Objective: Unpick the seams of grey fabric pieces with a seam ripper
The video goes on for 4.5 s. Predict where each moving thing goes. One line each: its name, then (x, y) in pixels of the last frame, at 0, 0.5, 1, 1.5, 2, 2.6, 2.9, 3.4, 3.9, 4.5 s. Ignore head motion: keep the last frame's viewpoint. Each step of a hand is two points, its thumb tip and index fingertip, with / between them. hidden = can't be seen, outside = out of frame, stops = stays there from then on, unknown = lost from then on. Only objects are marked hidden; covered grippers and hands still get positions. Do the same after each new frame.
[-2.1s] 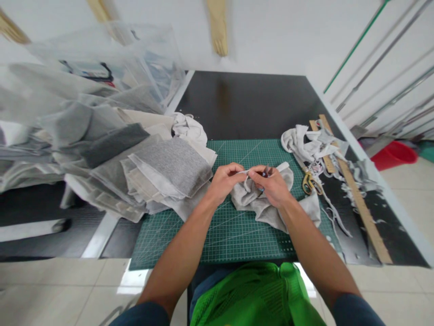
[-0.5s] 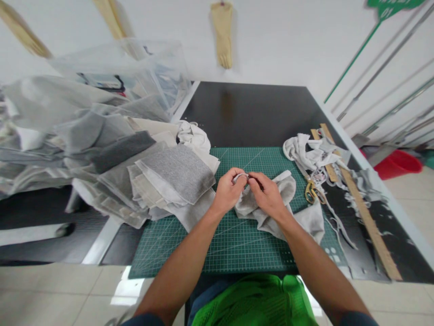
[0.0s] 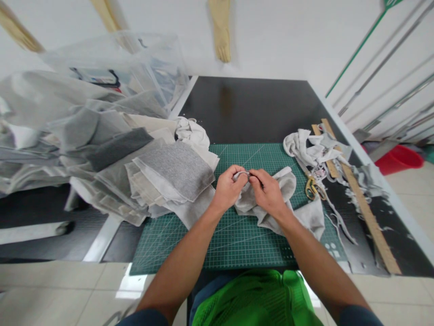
small dark seam ripper: (256, 177) (256, 179) (258, 178) (257, 178) (258, 179) (259, 178) (258, 179) (258, 178) (258, 178) (268, 172)
right hand: (251, 178)/(244, 175) (251, 179)/(242, 174) (254, 176)/(245, 176) (253, 178)/(245, 175) (254, 177)/(247, 180) (256, 177)/(248, 177) (255, 178)/(247, 178) (253, 179)/(248, 179) (254, 178)/(249, 182) (260, 172)/(258, 171)

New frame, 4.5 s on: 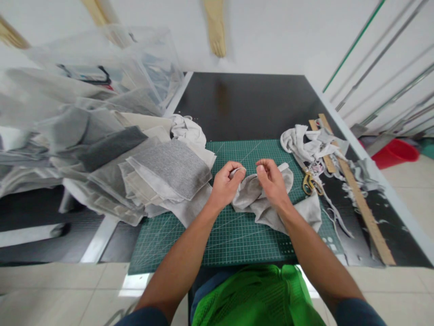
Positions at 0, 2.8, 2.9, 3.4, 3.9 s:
large light grey fabric piece: (264, 201) (244, 175) (244, 176) (245, 169) (243, 172)
small dark seam ripper: (264, 168) (280, 166) (278, 172) (283, 171) (282, 174)
right hand: (256, 169)/(254, 167) (278, 173)/(279, 168) (277, 179)/(277, 177) (277, 178)/(279, 183) (279, 178)/(279, 181)

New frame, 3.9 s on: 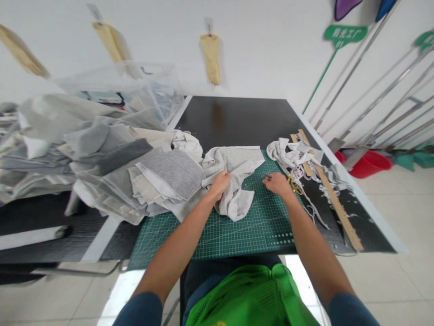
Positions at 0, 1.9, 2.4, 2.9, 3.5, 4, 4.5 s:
large light grey fabric piece: (234, 177) (228, 178) (228, 176) (239, 171) (227, 180) (190, 178) (173, 167)
small dark seam ripper: (268, 178) (284, 169) (274, 186) (304, 148) (258, 156) (207, 169) (198, 160)
left hand: (231, 177)/(232, 180) (196, 140)/(195, 143) (194, 140)/(195, 143) unknown
right hand: (265, 182)/(266, 184) (276, 182)/(273, 170) (277, 193)/(272, 194) (292, 145)/(288, 153) (243, 157)/(242, 157) (202, 168)/(201, 168) (193, 159)/(191, 159)

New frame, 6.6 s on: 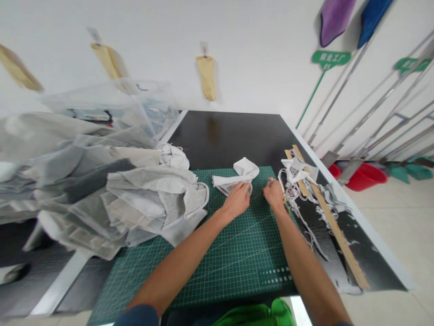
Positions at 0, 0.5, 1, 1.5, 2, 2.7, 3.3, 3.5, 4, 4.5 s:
small light grey fabric piece: (237, 177) (240, 186) (233, 203) (235, 204) (232, 207) (235, 216) (241, 237) (242, 237) (241, 237) (236, 253)
small dark seam ripper: hidden (253, 191) (255, 191) (252, 190) (242, 194) (257, 188) (259, 190) (247, 190) (264, 189) (242, 190)
left hand: (246, 192)/(250, 185) (232, 190)/(233, 190) (228, 193)/(225, 195) (233, 196)/(236, 198) (232, 196)/(231, 190) (227, 204)/(225, 205) (229, 209)/(218, 211) (235, 188)/(229, 189) (218, 191)/(220, 187) (227, 192)/(226, 194)
right hand: (268, 184)/(267, 179) (250, 193)/(252, 195) (254, 195)/(254, 192) (250, 193)/(248, 188) (241, 196)/(239, 198) (252, 188)/(254, 186) (258, 192)/(258, 189) (248, 193)/(249, 189) (264, 192)/(264, 186) (235, 192)/(231, 184)

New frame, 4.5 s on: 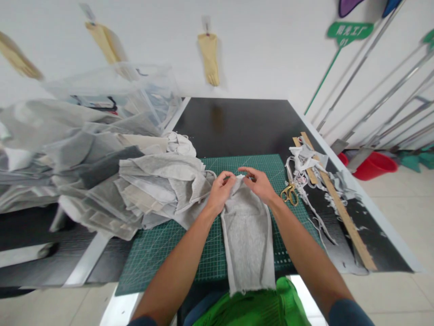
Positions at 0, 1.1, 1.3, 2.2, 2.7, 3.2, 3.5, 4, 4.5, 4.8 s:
small dark seam ripper: (251, 177) (249, 187) (252, 186) (244, 187) stops
left hand: (236, 179)/(235, 181) (233, 184)/(234, 188) (237, 187)/(236, 190) (233, 181)/(234, 182) (234, 183)/(236, 185) stops
right hand: (245, 179)/(240, 171) (238, 187)/(239, 182) (240, 184)/(239, 186) (238, 187)/(236, 174) (239, 187)/(235, 180) stops

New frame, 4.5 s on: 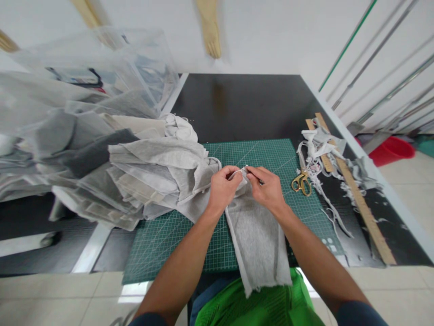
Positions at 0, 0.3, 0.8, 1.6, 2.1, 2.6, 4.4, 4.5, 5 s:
right hand: (249, 175)/(242, 170) (247, 177)/(242, 170) (247, 177)/(240, 172) (248, 177)/(242, 173) (247, 175)/(248, 173) (251, 175)/(250, 164) (251, 174)/(244, 168) (255, 171)/(250, 164) (251, 178)/(247, 165)

